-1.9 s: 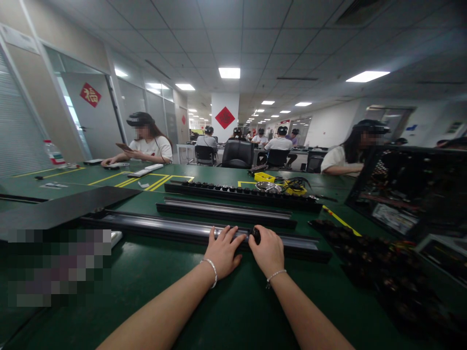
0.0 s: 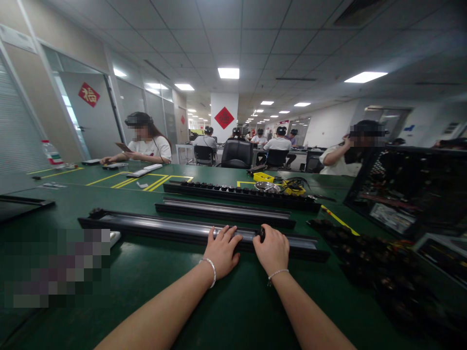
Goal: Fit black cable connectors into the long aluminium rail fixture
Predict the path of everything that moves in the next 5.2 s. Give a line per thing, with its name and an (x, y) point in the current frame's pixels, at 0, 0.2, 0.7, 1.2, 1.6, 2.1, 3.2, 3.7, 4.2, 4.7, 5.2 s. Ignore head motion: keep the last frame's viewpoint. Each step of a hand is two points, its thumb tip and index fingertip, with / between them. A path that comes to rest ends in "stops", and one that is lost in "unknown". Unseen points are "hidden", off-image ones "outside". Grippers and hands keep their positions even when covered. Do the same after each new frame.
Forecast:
black cable connector: (262, 234) (263, 234) (264, 234) (266, 233) (269, 233) (271, 232) (277, 235) (279, 235) (280, 237) (282, 237) (285, 237)
right hand: (260, 236)/(262, 227) (261, 236)/(263, 226) (262, 236)/(265, 225) (265, 236)/(268, 225) (267, 237)/(271, 225) (270, 237)/(273, 225) (273, 238)/(278, 231) (276, 238)/(281, 231) (277, 239)/(284, 231) (279, 238)/(286, 231) (282, 239)/(287, 232)

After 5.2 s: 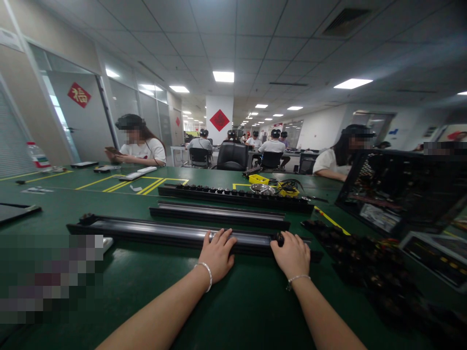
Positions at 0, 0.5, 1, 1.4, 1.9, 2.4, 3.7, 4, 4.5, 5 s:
black cable connector: (279, 238) (281, 238) (282, 239) (284, 238) (285, 238) (286, 238) (291, 238) (292, 238) stops
right hand: (277, 240)/(281, 233) (278, 240)/(284, 233) (279, 240)/(284, 233) (281, 242)/(284, 234) (283, 241)/(287, 232) (284, 241)/(288, 232) (289, 241)/(291, 231) stops

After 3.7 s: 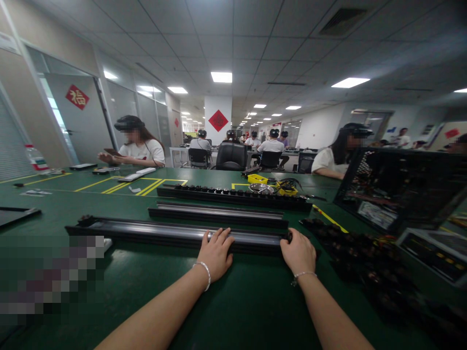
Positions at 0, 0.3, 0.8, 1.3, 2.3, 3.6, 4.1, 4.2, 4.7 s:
black cable connector: (289, 236) (290, 236) (291, 236) (293, 236) (296, 237) (299, 237) (302, 238) stops
right hand: (287, 239)/(289, 230) (288, 240)/(290, 232) (290, 240)/(292, 231) (291, 240)/(293, 231) (294, 240)/(297, 231) (295, 240)/(300, 231) (297, 239)/(302, 233) stops

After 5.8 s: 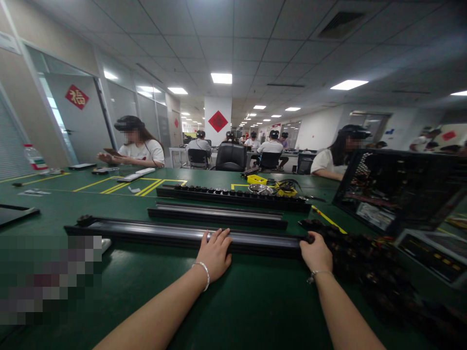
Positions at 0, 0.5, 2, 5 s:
right hand: (305, 240)/(309, 233) (307, 240)/(312, 234) (341, 245)/(344, 235) (288, 239)/(282, 233)

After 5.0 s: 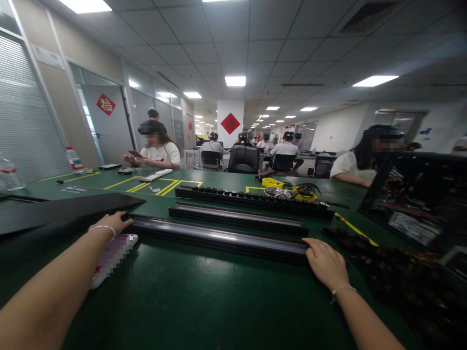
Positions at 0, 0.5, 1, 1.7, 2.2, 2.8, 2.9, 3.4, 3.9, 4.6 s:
black cable connector: hidden hidden hidden (132, 217) (134, 216) (137, 218) stops

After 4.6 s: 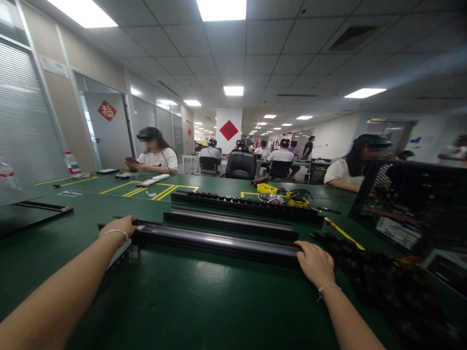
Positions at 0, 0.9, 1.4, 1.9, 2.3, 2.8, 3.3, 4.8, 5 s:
black cable connector: (135, 222) (137, 223) (139, 223) (140, 223) (140, 223) (141, 223) (143, 223) (150, 225) (151, 226)
left hand: (136, 226)/(134, 223) (136, 227)/(136, 223) (137, 227)/(138, 222) (140, 227)/(139, 223) (142, 227)/(140, 223) (141, 228)/(141, 223) (141, 228)/(143, 223) (154, 228)/(150, 226) (153, 227)/(149, 225)

